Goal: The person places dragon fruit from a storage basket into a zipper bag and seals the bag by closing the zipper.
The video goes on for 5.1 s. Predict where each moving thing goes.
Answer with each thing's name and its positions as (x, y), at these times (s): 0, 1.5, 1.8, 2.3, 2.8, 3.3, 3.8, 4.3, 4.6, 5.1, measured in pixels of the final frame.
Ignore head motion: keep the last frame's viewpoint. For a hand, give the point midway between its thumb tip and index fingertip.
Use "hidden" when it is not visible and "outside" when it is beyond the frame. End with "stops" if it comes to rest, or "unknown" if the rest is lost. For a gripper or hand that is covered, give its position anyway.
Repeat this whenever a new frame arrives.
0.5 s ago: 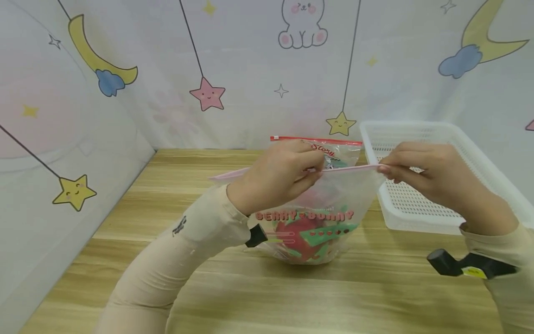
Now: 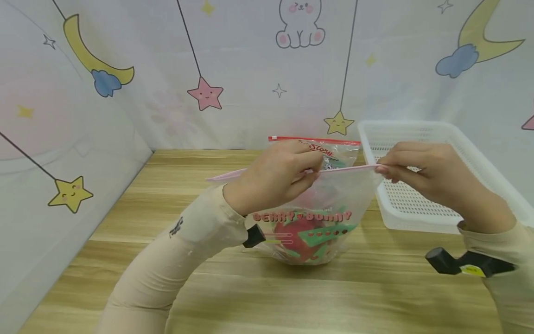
pink-zippered plastic bag containing a dragon fruit: (307, 218) (311, 217) (312, 217) (315, 217) (318, 217) (323, 219) (323, 222) (319, 210) (317, 205) (313, 202)
left hand: (306, 173) (300, 176) (291, 175) (279, 176) (262, 177) (249, 184) (244, 177) (250, 155) (250, 149) (251, 142)
right hand: (373, 175) (378, 177) (380, 175) (385, 175) (390, 173) (400, 176) (401, 177) (385, 165) (381, 160) (373, 150)

